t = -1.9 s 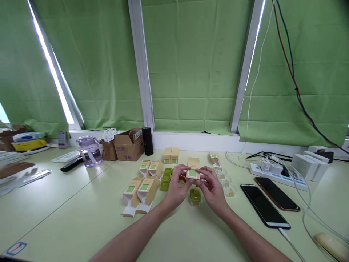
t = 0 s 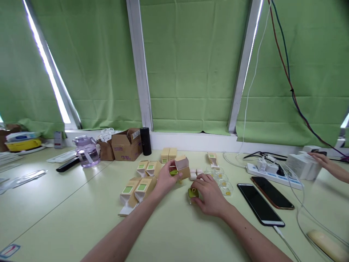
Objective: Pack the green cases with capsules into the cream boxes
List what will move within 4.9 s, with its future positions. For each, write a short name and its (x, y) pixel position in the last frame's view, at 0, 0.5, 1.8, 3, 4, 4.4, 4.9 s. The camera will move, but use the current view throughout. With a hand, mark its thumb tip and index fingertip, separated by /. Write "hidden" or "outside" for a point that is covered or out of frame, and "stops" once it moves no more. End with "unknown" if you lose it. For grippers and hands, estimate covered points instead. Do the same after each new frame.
cream cardboard box: (183, 168) (183, 187) (185, 191) (189, 195) (189, 198) stops
clear case with green lid: (193, 194) (196, 191) (197, 191) (199, 172) (190, 185) (189, 189) (188, 189)
left hand: (183, 173)/(179, 162) (179, 191)/(179, 177) (180, 181)/(182, 173) (179, 192)/(184, 172) stops
right hand: (195, 199)/(193, 193) (199, 196)/(197, 189) (201, 198)/(197, 189) (203, 176)/(203, 166) (195, 190)/(191, 179) (194, 195)/(192, 187) (194, 192)/(190, 191)

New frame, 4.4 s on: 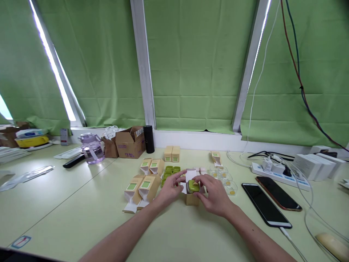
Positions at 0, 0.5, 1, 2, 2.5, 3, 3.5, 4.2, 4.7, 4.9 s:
left hand: (185, 190)/(189, 171) (184, 190)/(188, 170) (184, 190)/(189, 170) (184, 189)/(188, 170) (184, 190)/(188, 170) (184, 189)/(188, 170) (184, 189)/(188, 171) (188, 184)/(189, 171) (192, 185)/(189, 172) (193, 184)/(189, 172)
right hand: (198, 193)/(195, 185) (197, 190)/(194, 189) (196, 186)/(192, 187) (197, 183)/(193, 185) (196, 184)/(192, 187) (196, 186)/(191, 191) (202, 179)/(198, 180) (202, 180)/(200, 174) (202, 183)/(201, 174) (202, 184)/(201, 174)

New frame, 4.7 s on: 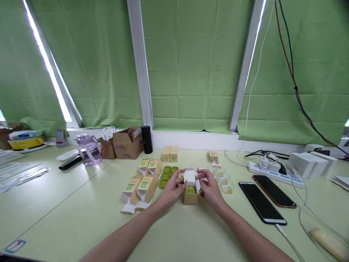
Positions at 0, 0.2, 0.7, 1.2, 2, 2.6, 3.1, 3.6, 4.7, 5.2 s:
left hand: (190, 184)/(186, 172) (190, 184)/(187, 172) (191, 187)/(186, 173) (191, 187)/(186, 173) (190, 187)/(184, 172) (189, 187)/(186, 181) (190, 187)/(186, 184) (189, 186)/(187, 184) (185, 192)/(187, 193) (184, 193)/(186, 195)
right hand: (199, 183)/(199, 174) (200, 184)/(199, 174) (199, 184)/(199, 175) (196, 183)/(197, 175) (193, 185)/(196, 175) (193, 185)/(195, 176) (193, 186)/(194, 176) (195, 189)/(193, 186) (197, 193)/(196, 195) (197, 194)/(197, 198)

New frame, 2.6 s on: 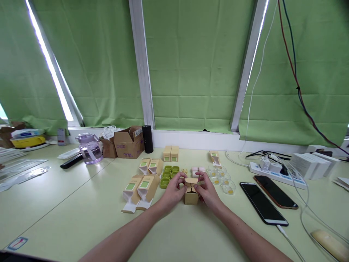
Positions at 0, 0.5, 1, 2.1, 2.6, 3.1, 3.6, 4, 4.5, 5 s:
left hand: (190, 187)/(187, 180) (190, 187)/(187, 184) (190, 186)/(188, 184) (186, 192)/(188, 193) (185, 193)/(187, 194) (186, 193)/(187, 196) (183, 184)/(188, 182) (181, 182)/(183, 188) (179, 183)/(187, 181) (181, 188)/(184, 188)
right hand: (193, 185)/(196, 176) (194, 185)/(195, 176) (196, 189)/(194, 186) (198, 193)/(197, 194) (198, 194)/(198, 198) (198, 195)/(198, 199) (200, 196)/(194, 189) (203, 187)/(197, 180) (201, 193)/(195, 183) (203, 184)/(197, 177)

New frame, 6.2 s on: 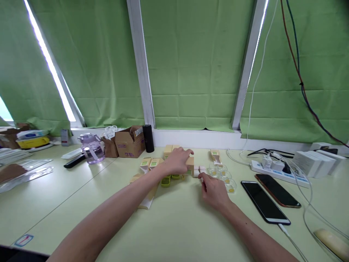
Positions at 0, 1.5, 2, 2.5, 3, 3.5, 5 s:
cream cardboard box: (190, 164) (182, 153) stops
green square case lid: (165, 182) (165, 182) (165, 182) (165, 182) (165, 182) (166, 181) (188, 185)
left hand: (189, 168)/(192, 156) (190, 166)/(190, 158) (190, 163)/(189, 153) (192, 161)/(189, 152) (183, 152)/(185, 148) (166, 178)/(167, 179) (186, 189)/(185, 194)
right hand: (206, 186)/(199, 179) (203, 188)/(196, 181) (202, 188)/(195, 181) (202, 189)/(195, 182) (199, 191)/(193, 185) (194, 197)/(191, 196) (193, 190)/(190, 177)

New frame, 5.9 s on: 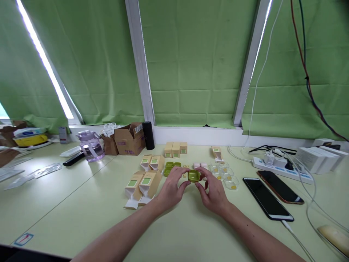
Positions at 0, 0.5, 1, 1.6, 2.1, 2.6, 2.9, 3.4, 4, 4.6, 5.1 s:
green square case lid: (194, 176) (193, 176) (191, 177) (194, 176) (196, 179) (186, 174) (181, 167) (182, 169) (182, 169) (184, 171) (186, 174)
small gold ring insert: (184, 176) (184, 176) (184, 176) (184, 176) (184, 176) (184, 176) (184, 176) (186, 177) (187, 178) (199, 173) (200, 173)
left hand: (188, 181)/(191, 172) (189, 177)/(189, 171) (187, 173)/(188, 180) (188, 178)/(191, 181) (187, 183)/(189, 176) (186, 179)/(188, 169) (183, 174)/(179, 162) (184, 177)/(180, 164) (184, 176)/(180, 164) (184, 178)/(182, 166) (186, 182)/(186, 169)
right hand: (198, 183)/(198, 169) (198, 183)/(196, 168) (196, 184)/(194, 172) (195, 184)/(196, 172) (196, 183)/(194, 176) (197, 181)/(190, 175) (192, 190)/(185, 182) (186, 188)/(182, 183) (192, 186)/(185, 182) (200, 172)/(199, 169) (203, 170)/(200, 173)

